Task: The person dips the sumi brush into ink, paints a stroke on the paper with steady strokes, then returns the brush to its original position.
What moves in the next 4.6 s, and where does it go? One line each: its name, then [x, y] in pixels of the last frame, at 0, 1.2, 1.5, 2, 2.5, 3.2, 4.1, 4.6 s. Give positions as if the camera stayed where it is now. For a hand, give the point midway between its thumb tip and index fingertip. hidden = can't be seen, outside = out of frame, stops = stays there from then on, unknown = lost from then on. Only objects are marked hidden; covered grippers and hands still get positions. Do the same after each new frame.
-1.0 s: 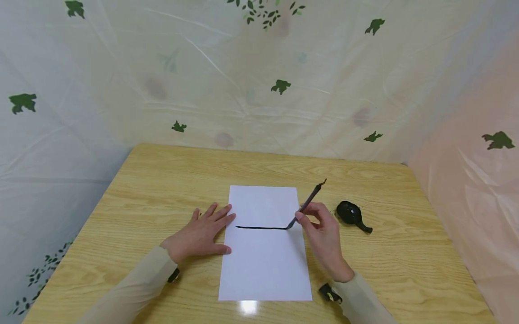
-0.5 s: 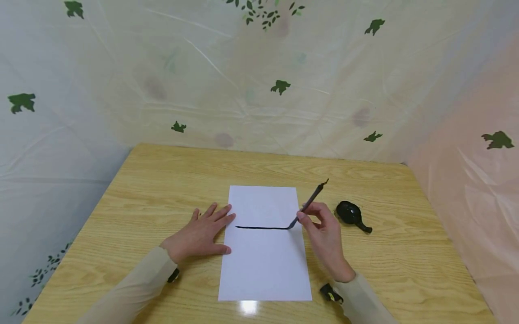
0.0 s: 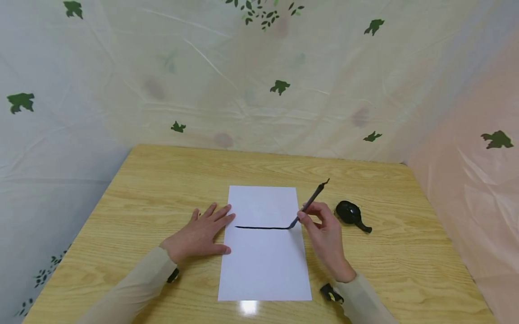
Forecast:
dark sumi ink brush: [308, 205] [317, 204] [323, 205] [342, 207] [376, 209] [396, 212] [381, 230] [361, 242]
right hand: [301, 211] [310, 210] [315, 211] [332, 214] [361, 212] [383, 214] [376, 228] [364, 240]

